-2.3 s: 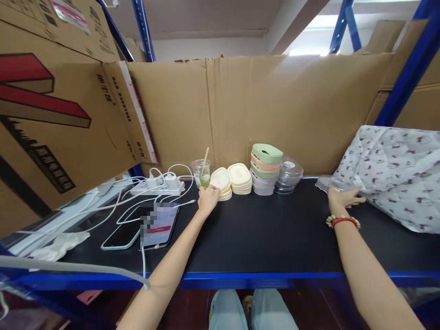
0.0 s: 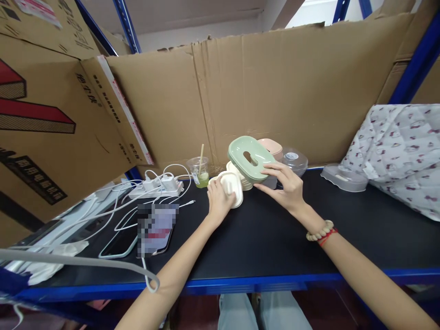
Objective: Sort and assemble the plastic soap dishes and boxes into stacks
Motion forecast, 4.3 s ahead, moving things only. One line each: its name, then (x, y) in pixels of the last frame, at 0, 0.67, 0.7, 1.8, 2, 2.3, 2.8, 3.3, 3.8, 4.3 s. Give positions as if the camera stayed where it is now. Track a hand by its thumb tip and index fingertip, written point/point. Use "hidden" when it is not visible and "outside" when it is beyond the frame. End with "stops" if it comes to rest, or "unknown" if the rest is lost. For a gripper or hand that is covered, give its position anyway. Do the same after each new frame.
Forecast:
green slotted soap dish: (251, 158) (244, 165) (244, 165) (238, 190) (240, 186) (235, 189) (244, 199) (238, 182) (238, 187) (240, 192)
cream soap dish tray: (232, 189) (221, 190) (222, 191) (238, 190) (240, 186) (235, 189) (243, 198) hidden hidden hidden
clear plastic lid with sticker: (294, 159) (294, 159) (294, 159) (294, 159) (294, 159) (294, 159) (293, 162) (243, 175) (242, 186) (243, 192)
clear plastic lid with sticker: hidden hidden hidden hidden hidden hidden hidden (327, 180) (327, 180) outside
left hand: (232, 194)/(225, 180) (223, 191)/(205, 182) (222, 190)/(208, 182) (238, 182)/(232, 176) (240, 182)/(237, 180) (228, 182)/(231, 179) (234, 192)/(242, 190) (223, 176)/(235, 173) (232, 184)/(232, 177) (234, 182)/(237, 180)
right hand: (256, 183)/(262, 174) (252, 189)/(256, 179) (251, 189)/(255, 179) (240, 194)/(240, 188) (242, 192)/(243, 186) (273, 170)/(274, 162) (286, 170)/(292, 161) (249, 189)/(254, 172) (242, 195)/(247, 177) (342, 206)/(377, 196)

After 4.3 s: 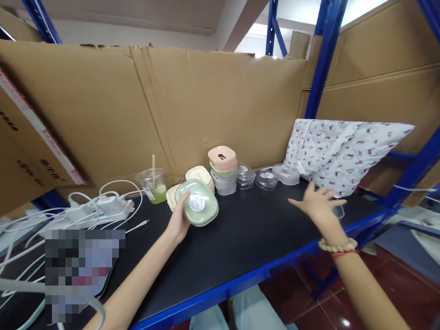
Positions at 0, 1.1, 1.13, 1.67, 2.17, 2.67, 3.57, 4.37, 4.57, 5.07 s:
green slotted soap dish: (197, 203) (197, 208) (197, 209) (202, 210) (194, 193) (286, 155) (277, 167) (280, 164) (282, 167) (282, 167)
clear plastic lid with sticker: (197, 203) (198, 210) (198, 211) (204, 217) (197, 198) (289, 152) (278, 164) (280, 161) stops
clear plastic lid with sticker: (334, 209) (262, 174) stops
cream soap dish tray: (173, 195) (173, 195) (173, 195) (173, 195) (173, 195) (173, 195) (173, 195) (173, 195) (174, 196) (163, 194)
left hand: (190, 193)/(194, 190) (196, 194)/(199, 193) (197, 194)/(199, 193) (208, 204)/(203, 191) (191, 190)/(188, 187) (191, 195)/(189, 192) (186, 208)/(185, 203) (173, 204)/(174, 202) (172, 204)/(162, 203) (163, 196)/(161, 194)
right hand: (283, 199)/(303, 187) (259, 169)/(261, 168) (257, 168)/(259, 166) (206, 202)/(204, 185) (212, 216)/(207, 195) (297, 160)/(290, 163) (272, 175)/(275, 165) (276, 168)/(284, 158) (248, 165)/(247, 156) (217, 168)/(215, 162)

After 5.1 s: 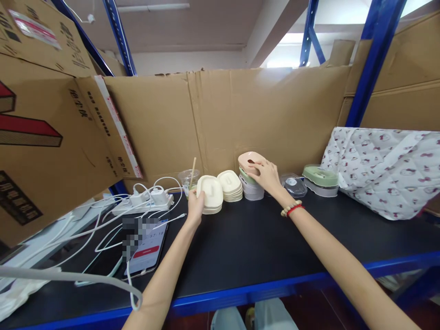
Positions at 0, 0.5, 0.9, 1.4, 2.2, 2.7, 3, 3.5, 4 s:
clear plastic lid with sticker: (294, 183) (294, 183) (294, 183) (294, 183) (263, 168) (230, 193) (233, 192) (234, 196) (232, 197)
pink slotted soap dish: (252, 162) (219, 189) (233, 205) (231, 203) (234, 198) (231, 199) (232, 199) (235, 207) (233, 205)
cream soap dish tray: (210, 191) (219, 187) (237, 202) (234, 200) (234, 196) hidden hidden hidden hidden
left hand: (202, 193)/(200, 191) (216, 188)/(210, 185) (232, 195)/(225, 197) (224, 194)/(225, 192) (217, 188)/(221, 185) (222, 191)/(218, 185) (221, 190)/(215, 189) (222, 191)/(222, 190) (218, 192)/(223, 191)
right hand: (249, 173)/(247, 167) (220, 212)/(222, 193) (237, 189)/(235, 189) (278, 172)/(276, 169) (263, 178)/(266, 164) (228, 209)/(229, 186) (229, 208)/(230, 186) (230, 207)/(230, 190) (228, 210)/(228, 190)

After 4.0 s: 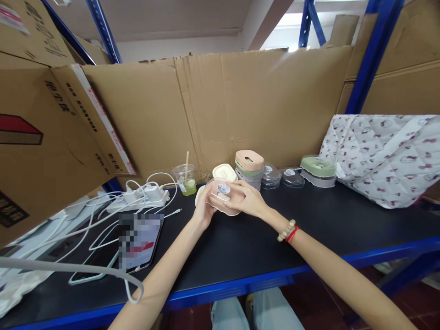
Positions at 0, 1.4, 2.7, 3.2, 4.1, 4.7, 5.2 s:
clear plastic lid with sticker: (225, 192) (321, 152) stops
pink slotted soap dish: (225, 199) (320, 156) stops
pink slotted soap dish: (249, 159) (249, 159) (216, 178) (218, 191) (219, 190) (219, 187) (216, 189)
cream soap dish tray: (199, 195) hidden (214, 199) (219, 191) (218, 189) hidden hidden
clear plastic lid with sticker: (271, 172) (271, 172) (271, 172) (271, 172) (273, 172) (219, 181) (215, 185)
left hand: (212, 186)/(217, 186) (213, 186)/(215, 186) (206, 179)/(213, 179) (213, 186)/(215, 181) (209, 192)/(217, 185) (210, 181)/(215, 176) (210, 184)/(214, 178)
right hand: (222, 204)/(222, 183) (318, 161)/(333, 150) (219, 199)/(217, 190) (222, 190)/(223, 184) (267, 172)/(272, 166) (222, 198)/(224, 180) (217, 206)/(220, 185)

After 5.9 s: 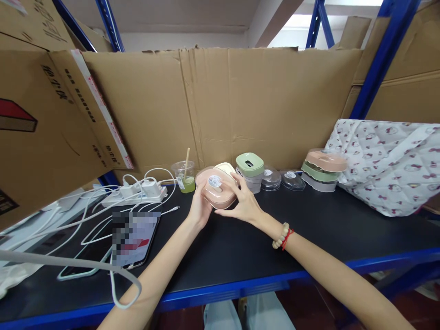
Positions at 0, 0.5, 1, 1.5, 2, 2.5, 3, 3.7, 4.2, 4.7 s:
pink slotted soap dish: (217, 189) (275, 144) (336, 150) stops
clear plastic lid with sticker: (216, 183) (278, 138) (337, 144) stops
green slotted soap dish: (250, 164) (250, 164) (250, 164) (250, 164) (250, 155) (239, 162) (239, 165) (227, 196) (225, 199) (228, 200)
cream soap dish tray: (226, 168) (226, 168) (226, 168) (226, 168) (226, 168) (209, 185) (209, 185) (224, 195) (224, 197) (230, 198)
left hand: (206, 181)/(213, 177) (205, 183)/(215, 180) (212, 186)/(221, 183) (221, 194)/(223, 185) (221, 198)/(222, 185) (212, 193)/(208, 191) (203, 191)/(198, 185) (218, 190)/(219, 181) (218, 184)/(219, 184) (216, 189)/(220, 186)
right hand: (217, 207)/(219, 183) (287, 162)/(288, 143) (320, 155)/(340, 141) (295, 157)/(301, 146) (245, 170)/(247, 165) (237, 181)/(238, 175) (237, 183)/(238, 177) (227, 189)/(232, 173) (247, 173)/(243, 171) (283, 183)/(288, 175)

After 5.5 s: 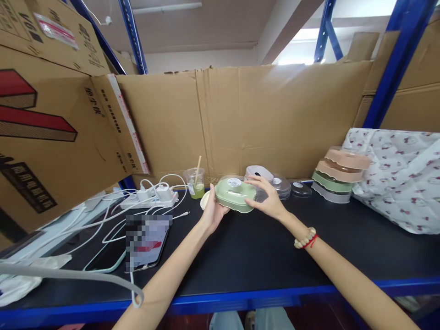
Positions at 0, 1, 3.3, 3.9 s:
clear plastic lid with sticker: (236, 188) (237, 195) (298, 177) (304, 187)
green slotted soap dish: (235, 195) (238, 198) (296, 182) (302, 192)
left hand: (215, 185)/(228, 183) (224, 186)/(227, 189) (219, 191)/(228, 190) (222, 192)/(230, 191)
right hand: (245, 198)/(244, 184) (262, 178)/(256, 175) (312, 176)/(308, 179) (295, 190)/(298, 184)

